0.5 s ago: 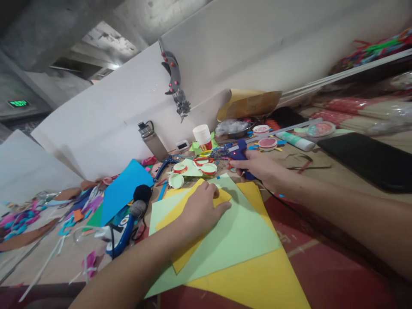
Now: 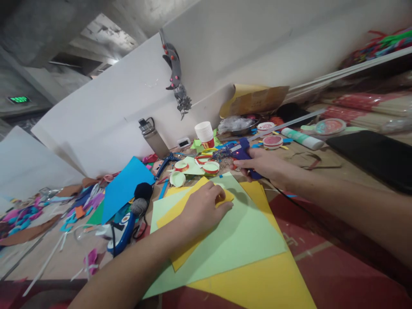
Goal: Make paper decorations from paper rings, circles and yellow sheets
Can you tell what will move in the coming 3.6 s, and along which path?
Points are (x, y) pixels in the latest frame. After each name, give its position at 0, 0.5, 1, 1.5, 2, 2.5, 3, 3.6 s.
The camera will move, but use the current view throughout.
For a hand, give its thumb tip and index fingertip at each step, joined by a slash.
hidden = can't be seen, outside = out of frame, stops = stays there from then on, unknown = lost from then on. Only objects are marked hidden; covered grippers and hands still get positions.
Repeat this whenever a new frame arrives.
blue hot glue gun: (239, 152) (228, 155) (235, 159) (237, 168) (240, 179) (242, 178) (240, 186) (237, 193)
folded yellow paper sheet: (190, 215) (186, 217) (182, 211) (181, 208) stops
left hand: (232, 203)/(223, 202) (223, 201)/(226, 202) (215, 211)/(215, 210) (212, 204)/(212, 207) (212, 203)/(214, 209) stops
right hand: (227, 163)/(237, 165) (223, 170)/(228, 169) (233, 174)/(241, 174) (238, 180)/(248, 181) (244, 188)/(252, 187) (246, 187)/(253, 186) (243, 194)/(246, 193) (236, 203)/(243, 204)

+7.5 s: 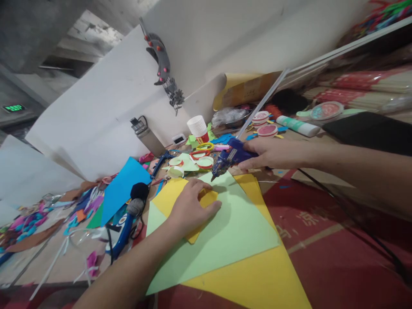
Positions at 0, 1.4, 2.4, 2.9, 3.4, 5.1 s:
blue hot glue gun: (233, 154) (251, 189) (247, 201) (245, 206) (247, 209) (248, 153)
left hand: (217, 201)/(212, 191) (208, 202)/(208, 206) (199, 199)/(199, 194) (201, 201)/(207, 200) (203, 199)/(215, 197) (210, 214)/(221, 196)
right hand: (234, 169)/(244, 169) (255, 198)/(271, 208) unknown

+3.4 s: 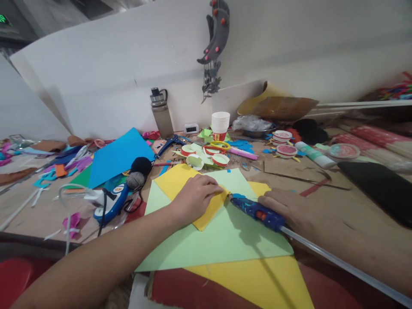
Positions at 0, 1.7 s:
blue hot glue gun: (259, 212) (275, 161)
left hand: (215, 191)/(226, 192) (222, 206)/(234, 193)
right hand: (262, 218)/(258, 213) (262, 170)/(275, 183)

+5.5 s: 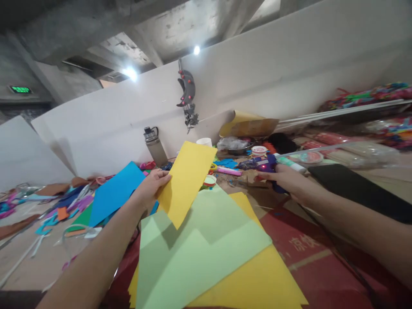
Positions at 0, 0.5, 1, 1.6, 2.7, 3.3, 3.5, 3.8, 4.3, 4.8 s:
blue hot glue gun: (264, 164) (260, 170) (257, 178) (263, 183) stops
folded yellow paper sheet: (187, 180) (190, 171) (193, 174) (188, 184) (183, 183) (191, 168) (194, 169) (188, 227) (196, 234) (196, 234)
red paper ring with green circle: (209, 181) (209, 181) (209, 181) (209, 181) (209, 181) (209, 181) (209, 181) (209, 181) (207, 183) (195, 180)
left hand: (174, 176)/(173, 177) (170, 178)/(172, 176) (176, 179)/(178, 176) (179, 184)/(183, 183) (180, 183)/(183, 180) (162, 173)/(173, 175) (156, 171)/(161, 172) (155, 171)/(159, 174) (181, 188)/(182, 195) (193, 195)/(192, 181)

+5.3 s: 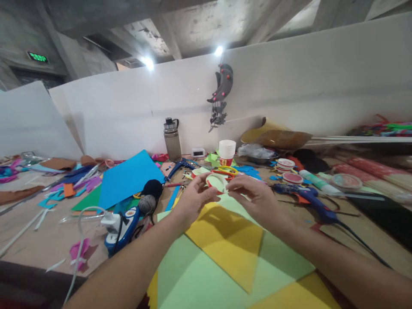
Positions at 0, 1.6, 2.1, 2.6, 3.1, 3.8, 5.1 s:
red paper ring with green circle: (216, 183) (192, 170) (197, 171) (201, 172) stops
red-handled scissors: hidden (218, 174) (246, 174) (238, 193) stops
left hand: (218, 187)/(214, 174) (192, 171)/(189, 166) (197, 178)/(196, 165) (202, 179)/(200, 167) (205, 181)/(200, 163) stops
right hand: (229, 190)/(226, 189) (217, 172)/(218, 166) (235, 185)/(235, 157) (235, 193)/(227, 182) stops

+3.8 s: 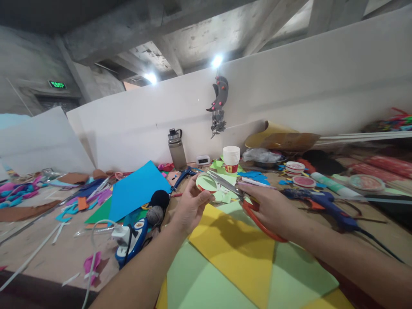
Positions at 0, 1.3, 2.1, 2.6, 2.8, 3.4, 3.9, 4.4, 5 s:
left hand: (211, 191)/(205, 173) (210, 191)/(204, 173) (204, 189)/(207, 180) (199, 186)/(207, 181) (199, 185)/(204, 176) (212, 190)/(194, 175) (219, 194)/(201, 178) (218, 197)/(198, 176) (203, 183)/(200, 183)
right hand: (243, 200)/(233, 191) (244, 200)/(233, 191) (250, 200)/(237, 191) (250, 200)/(237, 191) (248, 197)/(236, 190) (240, 206)/(230, 198) stops

